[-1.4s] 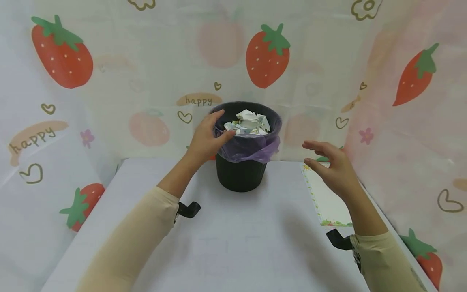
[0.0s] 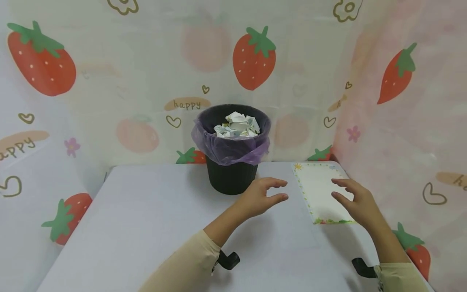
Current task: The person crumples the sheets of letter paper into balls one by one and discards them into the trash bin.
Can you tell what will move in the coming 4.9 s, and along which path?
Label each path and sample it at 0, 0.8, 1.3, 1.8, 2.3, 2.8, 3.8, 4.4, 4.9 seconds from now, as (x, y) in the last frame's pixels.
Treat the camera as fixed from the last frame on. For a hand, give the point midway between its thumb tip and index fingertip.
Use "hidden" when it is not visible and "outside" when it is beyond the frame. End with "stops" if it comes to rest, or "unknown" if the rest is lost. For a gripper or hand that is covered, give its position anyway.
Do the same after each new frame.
white letter paper with decorated border: (323, 191) (323, 191) (324, 191) (316, 198) (304, 201) (299, 205) (283, 226) stops
left hand: (281, 187) (286, 198) (286, 201) (288, 207) (284, 212) (278, 217) (257, 236) stops
right hand: (322, 184) (330, 201) (327, 208) (318, 214) (308, 217) (307, 208) (297, 192) (294, 196) (293, 196)

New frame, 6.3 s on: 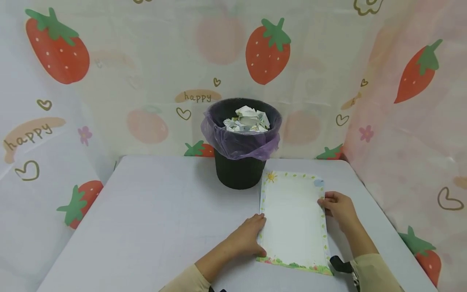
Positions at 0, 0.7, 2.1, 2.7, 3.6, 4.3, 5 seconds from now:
white letter paper with decorated border: (293, 220) (298, 216) (264, 198) (255, 196) (236, 183) (242, 195) (246, 200)
left hand: (261, 230) (261, 210) (229, 196) (234, 190) (225, 179) (223, 176) (239, 195)
right hand: (311, 194) (321, 192) (292, 180) (275, 176) (247, 186) (247, 200) (246, 202)

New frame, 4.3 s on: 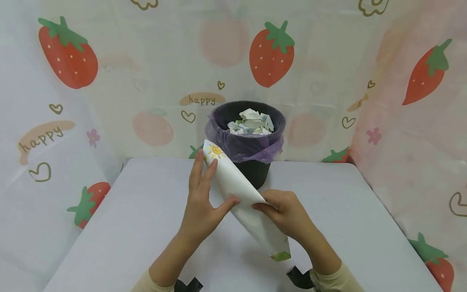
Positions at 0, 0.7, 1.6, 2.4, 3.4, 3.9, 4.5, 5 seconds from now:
white letter paper with decorated border: (244, 198) (249, 203) (240, 199) (248, 202) (243, 207) (249, 201) (252, 206) (246, 200)
left hand: (225, 178) (242, 197) (232, 200) (242, 196) (228, 189) (249, 201) (248, 197) (238, 196)
right hand: (250, 203) (248, 205) (246, 195) (248, 201) (246, 200) (243, 198) (253, 201) (246, 192)

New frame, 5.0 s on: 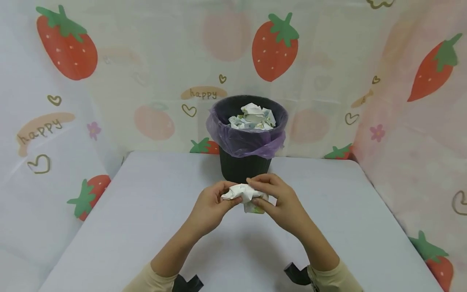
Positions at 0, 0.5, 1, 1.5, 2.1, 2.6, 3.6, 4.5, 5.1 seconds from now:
white letter paper with decorated border: (247, 196) (249, 192) (248, 188) (247, 190) (249, 189) (248, 194) (251, 189) (240, 186) (243, 189)
right hand: (247, 188) (247, 186) (247, 186) (246, 191) (249, 197) (246, 197) (255, 187) (241, 188) (244, 188)

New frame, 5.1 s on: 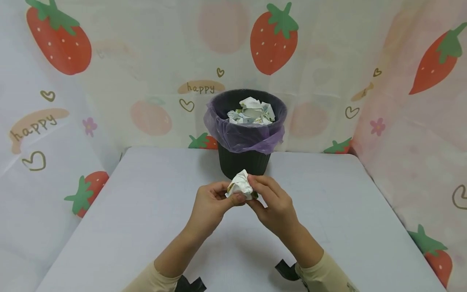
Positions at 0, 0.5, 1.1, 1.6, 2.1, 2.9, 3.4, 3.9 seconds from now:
white letter paper with decorated border: (242, 186) (244, 185) (249, 181) (252, 178) (254, 176) (269, 154) (277, 107) (262, 81)
left hand: (241, 191) (242, 195) (222, 172) (211, 131) (215, 111) (220, 115) stops
right hand: (242, 184) (247, 183) (251, 180) (254, 178) (255, 177) (270, 157) (278, 113) (263, 86)

